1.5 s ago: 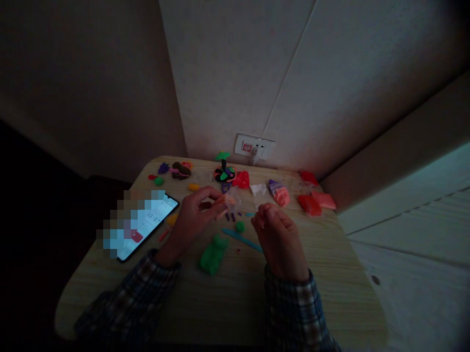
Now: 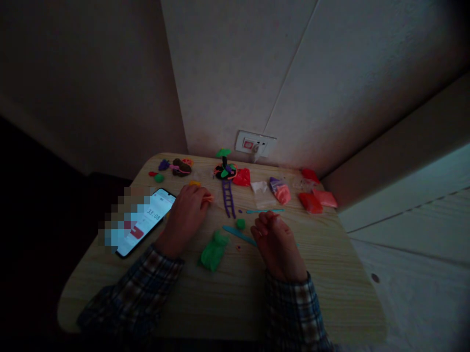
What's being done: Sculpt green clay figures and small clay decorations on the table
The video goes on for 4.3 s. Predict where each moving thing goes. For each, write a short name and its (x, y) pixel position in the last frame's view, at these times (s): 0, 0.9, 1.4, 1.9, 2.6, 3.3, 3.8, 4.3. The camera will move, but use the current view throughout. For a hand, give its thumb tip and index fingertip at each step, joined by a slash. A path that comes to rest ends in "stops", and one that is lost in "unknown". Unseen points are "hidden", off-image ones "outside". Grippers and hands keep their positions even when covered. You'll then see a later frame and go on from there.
tiny peach clay ball: (239, 246) (239, 246) (239, 246) (239, 246) (239, 246) hidden hidden (240, 209)
left hand: (207, 200)/(211, 198) (207, 200)/(210, 198) (206, 200)/(210, 199) (207, 200)/(209, 198) (231, 214)/(235, 213) (241, 246)/(241, 245) (244, 242)/(240, 245) (241, 210)/(240, 214)
right hand: (273, 215)/(267, 225) (266, 216)/(258, 217) (269, 217)/(261, 228) (271, 216)/(263, 228) (277, 218)/(272, 230) (277, 219)/(273, 228) (276, 219)/(272, 228) (264, 215)/(262, 221)

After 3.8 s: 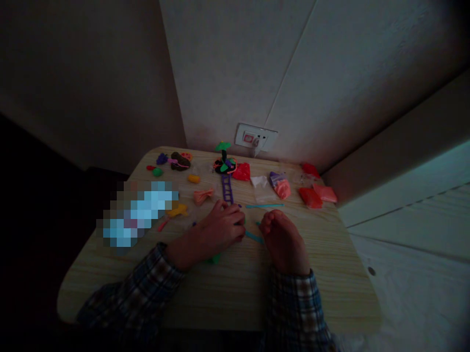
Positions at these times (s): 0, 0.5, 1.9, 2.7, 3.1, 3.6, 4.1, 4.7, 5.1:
peach clay in clear plastic bag: (203, 197) (203, 197) (203, 197) (203, 197) (203, 197) (203, 197) (203, 197) (208, 195) (220, 200)
tiny peach clay ball: hidden (239, 202) (231, 197) hidden hidden hidden hidden (216, 216) hidden
left hand: (243, 237)/(239, 239) (240, 204)/(239, 208) (232, 201)/(231, 200) unknown
right hand: (276, 213)/(271, 222) (264, 209)/(262, 215) (252, 210)/(249, 211) (262, 211)/(256, 213) (209, 209)/(205, 208) (218, 202)/(216, 204) (252, 197)/(252, 201) (244, 198)/(245, 203) (239, 200)/(239, 206)

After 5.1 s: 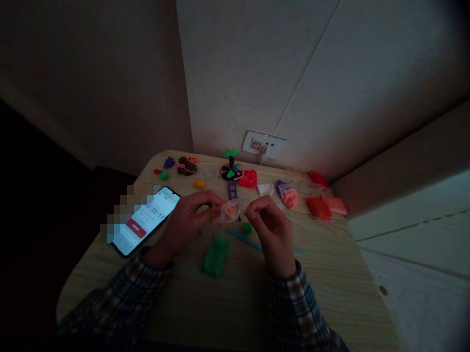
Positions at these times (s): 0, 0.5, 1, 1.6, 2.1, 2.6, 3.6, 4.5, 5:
peach clay in clear plastic bag: (230, 210) (232, 211) (232, 212) (232, 211) (231, 212) (231, 213) (237, 217) (225, 214) (225, 216)
left hand: (224, 207)/(223, 213) (228, 211)/(222, 219) (233, 211)/(226, 216) (233, 210)/(227, 217) (236, 211)/(225, 219) (236, 210)/(226, 218) (238, 215)/(237, 218) (239, 215)/(232, 214) (238, 216)/(229, 215)
right hand: (248, 210)/(248, 216) (237, 216)/(237, 220) (240, 214)/(241, 218) (241, 213)/(240, 209) (235, 215)/(235, 217) (238, 213)/(238, 220) (256, 209)/(255, 211) (241, 213)/(242, 215) (240, 215)/(238, 218)

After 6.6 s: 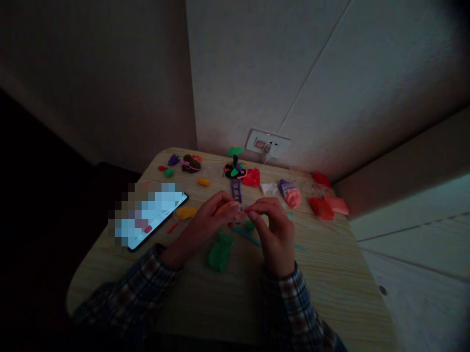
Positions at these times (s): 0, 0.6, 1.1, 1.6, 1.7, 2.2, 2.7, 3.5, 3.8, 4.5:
peach clay in clear plastic bag: (233, 210) (232, 209) (218, 200) (218, 200) (219, 200) (210, 201) (210, 201) hidden hidden hidden
small pinch of peach clay: hidden hidden (259, 212) (260, 211) (260, 211) (260, 210) (258, 206) (243, 212) stops
left hand: (242, 206)/(235, 210) (244, 211)/(235, 211) (231, 198)/(223, 198) (224, 203)/(219, 200) (223, 203)/(219, 199) (224, 200)/(217, 179) (221, 194)/(220, 180) (242, 215)/(244, 214) stops
right hand: (249, 211)/(246, 214) (254, 209)/(252, 215) (263, 208)/(262, 208) (260, 207)/(260, 216) (259, 208)/(259, 214) (258, 208)/(260, 210) (262, 205)/(256, 211) (242, 212)/(240, 218) (243, 212)/(241, 222) (242, 213)/(241, 216)

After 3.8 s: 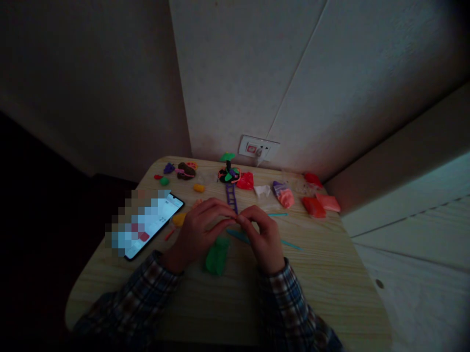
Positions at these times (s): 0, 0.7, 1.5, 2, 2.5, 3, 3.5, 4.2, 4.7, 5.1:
left hand: (235, 218)/(236, 220) (233, 216)/(235, 219) (233, 217)/(233, 220) (229, 212)/(230, 215) (235, 218)/(232, 222) (234, 219)/(230, 223) (234, 221)/(234, 219) (227, 214)/(229, 217) (196, 204)/(202, 205) (203, 200)/(207, 202)
right hand: (237, 216)/(234, 225) (235, 217)/(235, 219) (236, 216)/(237, 221) (241, 214)/(239, 218) (237, 216)/(236, 221) (235, 217)/(234, 221) (234, 218)/(235, 224) (240, 217)/(241, 222) (245, 215)/(247, 223) (246, 212)/(247, 218)

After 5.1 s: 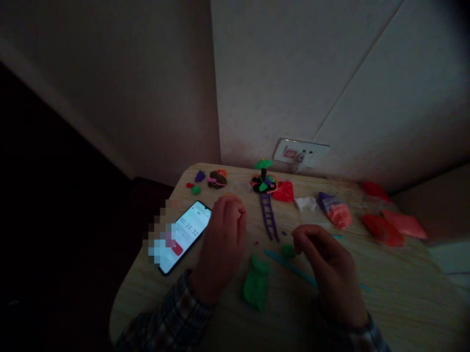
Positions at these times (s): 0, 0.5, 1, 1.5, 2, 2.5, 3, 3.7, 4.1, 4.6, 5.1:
small pinch of peach clay: (291, 235) (294, 234) (297, 235) (296, 237) (299, 240) (298, 239) (286, 237) (292, 235) (288, 236) stops
left hand: (241, 214)/(245, 217) (260, 224)/(260, 226) (261, 223)/(263, 225) (260, 227)/(264, 231) (261, 228)/(265, 235) (265, 232)/(264, 240) (265, 231)/(268, 235) (263, 228)/(266, 233) (256, 237)/(259, 238) (257, 241)/(258, 242) (264, 235)/(264, 236)
right hand: (295, 234)/(295, 241) (297, 230)/(291, 238) (297, 233)/(293, 238) (300, 233)/(296, 240) (305, 233)/(298, 246) (300, 235)/(297, 246) (290, 238)/(287, 241) (296, 234)/(294, 246) (295, 232)/(288, 241) (289, 237)/(290, 240) (289, 237)/(286, 237)

